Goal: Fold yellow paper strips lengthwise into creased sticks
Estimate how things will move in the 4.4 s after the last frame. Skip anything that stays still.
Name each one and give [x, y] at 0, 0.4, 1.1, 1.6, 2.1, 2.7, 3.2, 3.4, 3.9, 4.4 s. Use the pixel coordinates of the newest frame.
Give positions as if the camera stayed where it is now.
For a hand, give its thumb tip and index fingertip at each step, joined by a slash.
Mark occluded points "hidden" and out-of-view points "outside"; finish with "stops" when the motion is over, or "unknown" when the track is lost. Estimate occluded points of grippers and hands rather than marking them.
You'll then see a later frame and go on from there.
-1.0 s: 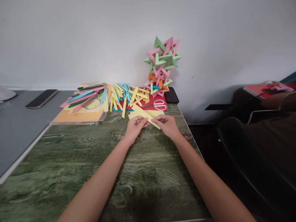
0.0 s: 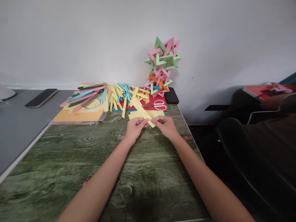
yellow paper strip: [143, 112] [141, 109] [142, 108] [142, 109] [140, 113] [145, 120] [142, 118] [141, 117] [157, 115] [159, 116]
left hand: [149, 121]/[148, 120] [150, 121]/[149, 121] [150, 120]/[150, 121] [148, 119]/[149, 120] [140, 115]/[139, 114] [132, 112]/[135, 113] [145, 117]/[139, 110] [146, 119]/[143, 111] [146, 118]/[148, 119] [147, 118]/[149, 119]
right hand: [152, 121]/[151, 122] [152, 121]/[150, 122] [153, 119]/[153, 125] [153, 120]/[152, 124] [151, 124]/[154, 128] [155, 131]/[158, 133] [154, 127]/[154, 121] [154, 121]/[154, 118] [168, 112]/[172, 106] [150, 126]/[148, 123]

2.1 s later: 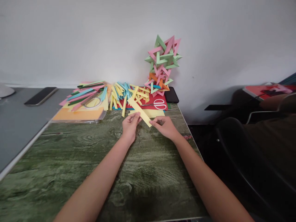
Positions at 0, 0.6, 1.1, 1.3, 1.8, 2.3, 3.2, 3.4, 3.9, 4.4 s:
yellow paper strip: [140, 112] [145, 119] [141, 117] [141, 116] [156, 114] [159, 116] stops
left hand: [140, 114]/[138, 113] [132, 111]/[135, 113] [144, 116]/[139, 109] [146, 118]/[142, 110] [146, 117]/[148, 118] [147, 118]/[148, 118] [150, 123]/[152, 118] stops
right hand: [150, 123]/[153, 128] [155, 130]/[157, 133] [154, 126]/[154, 120] [154, 120]/[153, 117] [168, 111]/[172, 106] [150, 125]/[148, 122] [152, 121]/[150, 122] [153, 120]/[152, 121] [153, 119]/[155, 121] [155, 118]/[156, 121]

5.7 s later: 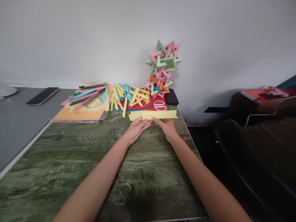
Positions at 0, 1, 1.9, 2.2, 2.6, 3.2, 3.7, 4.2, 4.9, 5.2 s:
yellow paper strip: [160, 115] [157, 113] stops
right hand: [153, 119]/[155, 121] [156, 116]/[156, 117] [157, 117]/[159, 114] [155, 118]/[157, 115] [154, 119]/[156, 119] [154, 120]/[156, 121] [158, 117]/[159, 117] [162, 114]/[162, 115] [169, 112]/[170, 111] [176, 111]/[172, 112]

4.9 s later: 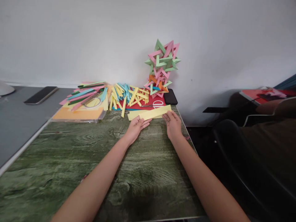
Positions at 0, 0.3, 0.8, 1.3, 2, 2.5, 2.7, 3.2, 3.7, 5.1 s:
yellow paper strip: [155, 113] [154, 113] [160, 121] [161, 123] [160, 124] [160, 138] [159, 137] [159, 134] [160, 136] [155, 132]
left hand: [146, 118]/[149, 115] [145, 118]/[147, 115] [152, 122]/[153, 120] [148, 119]/[151, 118] [148, 119]/[151, 118] [152, 123]/[153, 123] [152, 122]/[153, 124] [152, 123]/[153, 122] [151, 122]/[151, 122] [146, 119]/[146, 119]
right hand: [168, 112]/[169, 111] [175, 111]/[171, 112] [153, 119]/[151, 117] [154, 121]/[148, 119] [155, 119]/[153, 119] [154, 124]/[152, 127] [153, 125]/[153, 126] [154, 122]/[155, 123] [154, 119]/[152, 120] [150, 123]/[147, 127]

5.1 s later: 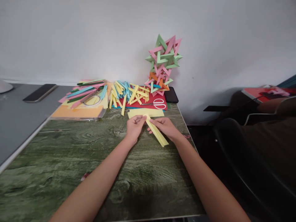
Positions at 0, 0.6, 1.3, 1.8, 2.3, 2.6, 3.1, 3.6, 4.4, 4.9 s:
yellow paper strip: [156, 131] [153, 128] [153, 128] [153, 129] [153, 132] [153, 130] [150, 123] [147, 119] [143, 117] [141, 116]

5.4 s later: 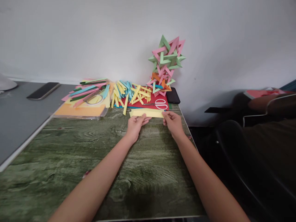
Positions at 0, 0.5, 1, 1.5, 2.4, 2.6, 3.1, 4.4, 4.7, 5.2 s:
yellow paper strip: [149, 113] [156, 113] [157, 115] [159, 115] [160, 116] [160, 117] [160, 114] [159, 114] [160, 113] [163, 111]
left hand: [146, 114]/[147, 116] [144, 113]/[149, 114] [152, 117]/[153, 118] [148, 115]/[151, 118] [149, 116]/[153, 118] [149, 116]/[153, 118] [150, 117]/[152, 119] [153, 120]/[155, 118] [151, 119]/[153, 117] [152, 118]/[153, 116]
right hand: [163, 112]/[162, 116] [161, 113]/[161, 117] [166, 110]/[164, 116] [173, 109]/[175, 107] [151, 123]/[151, 122] [151, 123]/[151, 122] [152, 120]/[151, 121] [154, 119]/[155, 120] [155, 118]/[159, 119] [153, 119]/[155, 123]

